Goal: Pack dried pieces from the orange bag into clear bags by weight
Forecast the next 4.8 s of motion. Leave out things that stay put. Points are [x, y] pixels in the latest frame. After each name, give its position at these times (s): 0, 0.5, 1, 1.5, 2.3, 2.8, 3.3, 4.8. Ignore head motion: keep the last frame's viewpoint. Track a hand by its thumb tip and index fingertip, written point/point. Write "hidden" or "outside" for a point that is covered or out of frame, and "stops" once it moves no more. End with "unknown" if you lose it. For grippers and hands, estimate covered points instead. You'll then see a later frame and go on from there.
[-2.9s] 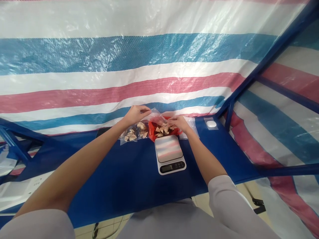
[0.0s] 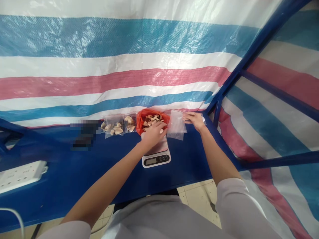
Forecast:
left hand: [167, 129]/[168, 127] [182, 136]/[182, 133] [181, 136]/[182, 133] [178, 133]/[181, 132] [181, 137]/[180, 132] [182, 136]/[180, 131] [183, 134]/[182, 130] [134, 146]/[134, 138]
right hand: [181, 114]/[183, 115] [181, 112]/[181, 112] [182, 115]/[182, 114] [178, 116]/[177, 115] [175, 123]/[172, 119] [175, 121]/[171, 119] [179, 121]/[175, 118] [170, 132]/[168, 127]

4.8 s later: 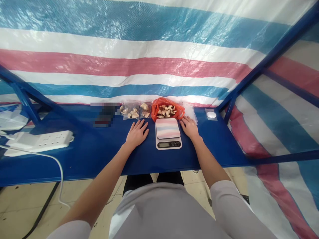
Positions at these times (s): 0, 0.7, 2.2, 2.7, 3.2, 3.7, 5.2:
clear zip bag for dried pieces: [132, 112] [132, 112] [131, 109] [131, 109] [130, 109] [157, 115] [156, 122]
left hand: [147, 129]/[147, 123] [149, 130]/[148, 122] [137, 116]/[139, 113] [137, 116]/[141, 114] [134, 112]/[136, 107] [153, 118]/[151, 112] [159, 118]/[158, 118]
right hand: [181, 122]/[179, 118] [181, 126]/[180, 121] [181, 126]/[180, 121] [181, 126]/[180, 121] [185, 124]/[181, 120] [171, 116]/[169, 110] [160, 114]/[160, 113]

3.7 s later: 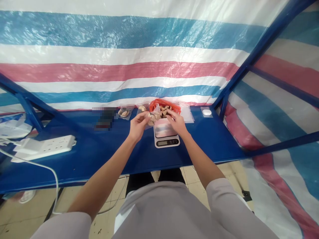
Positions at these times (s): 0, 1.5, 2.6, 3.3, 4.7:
left hand: [150, 117]/[148, 113] [156, 118]/[155, 118] [158, 111]/[157, 115] [159, 112]/[157, 115] [154, 116]/[150, 118]
right hand: [167, 115]/[165, 110] [157, 114]/[157, 113] [156, 116]/[156, 116] [157, 116]/[157, 118] [158, 116]/[159, 118]

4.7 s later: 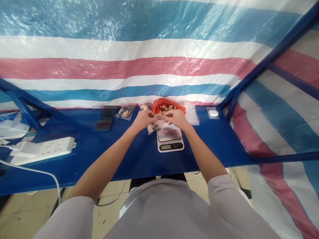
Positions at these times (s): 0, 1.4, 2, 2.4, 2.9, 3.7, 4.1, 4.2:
clear zip bag for dried pieces: [157, 123] [158, 107] [161, 102] [161, 103] [159, 103] stops
left hand: [158, 118]/[154, 121] [156, 114]/[153, 113] [156, 103]/[156, 103] [153, 102]/[154, 102] [154, 101]/[154, 99] [156, 97]/[154, 97] [155, 92]/[153, 95] [155, 92]/[153, 96]
right hand: [162, 118]/[163, 120] [174, 100]/[172, 101] [172, 100]/[171, 103] [171, 101]/[170, 100] [167, 102]/[165, 105] stops

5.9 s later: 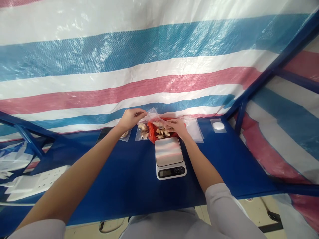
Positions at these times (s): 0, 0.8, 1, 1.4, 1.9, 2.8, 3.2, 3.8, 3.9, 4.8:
clear zip bag for dried pieces: [156, 119] [154, 120] [154, 121] [153, 119] [153, 121] [153, 123] [157, 128] [159, 130] [159, 130] [175, 127]
left hand: [149, 114]/[147, 116] [148, 115]/[146, 118] [147, 115]/[146, 116] [147, 114]/[145, 116] [148, 116]/[146, 118] [147, 119]/[145, 121] [151, 120]/[150, 119] [150, 121]/[148, 124] [150, 123]/[148, 125] [176, 125]/[172, 126]
right hand: [164, 122]/[163, 123] [161, 124]/[161, 125] [161, 123]/[161, 123] [163, 123]/[161, 125] [162, 124]/[162, 126] [163, 127]/[162, 129] [166, 127]/[164, 127] [169, 131]/[169, 128] [170, 131]/[170, 128] [185, 125]/[183, 121]

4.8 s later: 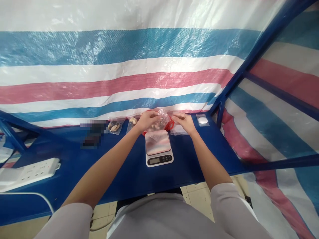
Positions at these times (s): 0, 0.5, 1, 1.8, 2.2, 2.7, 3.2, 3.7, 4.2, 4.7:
clear zip bag for dried pieces: [162, 119] [171, 121] [169, 123] [173, 124] [178, 127] [182, 121] [180, 123] stops
left hand: [163, 117]/[160, 119] [169, 117]/[166, 120] [171, 116]/[170, 114] [173, 113]/[171, 115] [179, 115]/[179, 117] [184, 132]/[183, 132] [182, 135]/[182, 133] [181, 134]/[181, 134] [184, 136]/[182, 131] [184, 135]/[182, 130]
right hand: [171, 117]/[171, 115] [177, 118]/[175, 118] [175, 115]/[173, 116] [176, 122]/[175, 124] [182, 115]/[180, 116] [185, 111]/[186, 112] [183, 114]/[182, 115] [180, 121]/[177, 119] [178, 123]/[175, 120] [178, 123]/[174, 120]

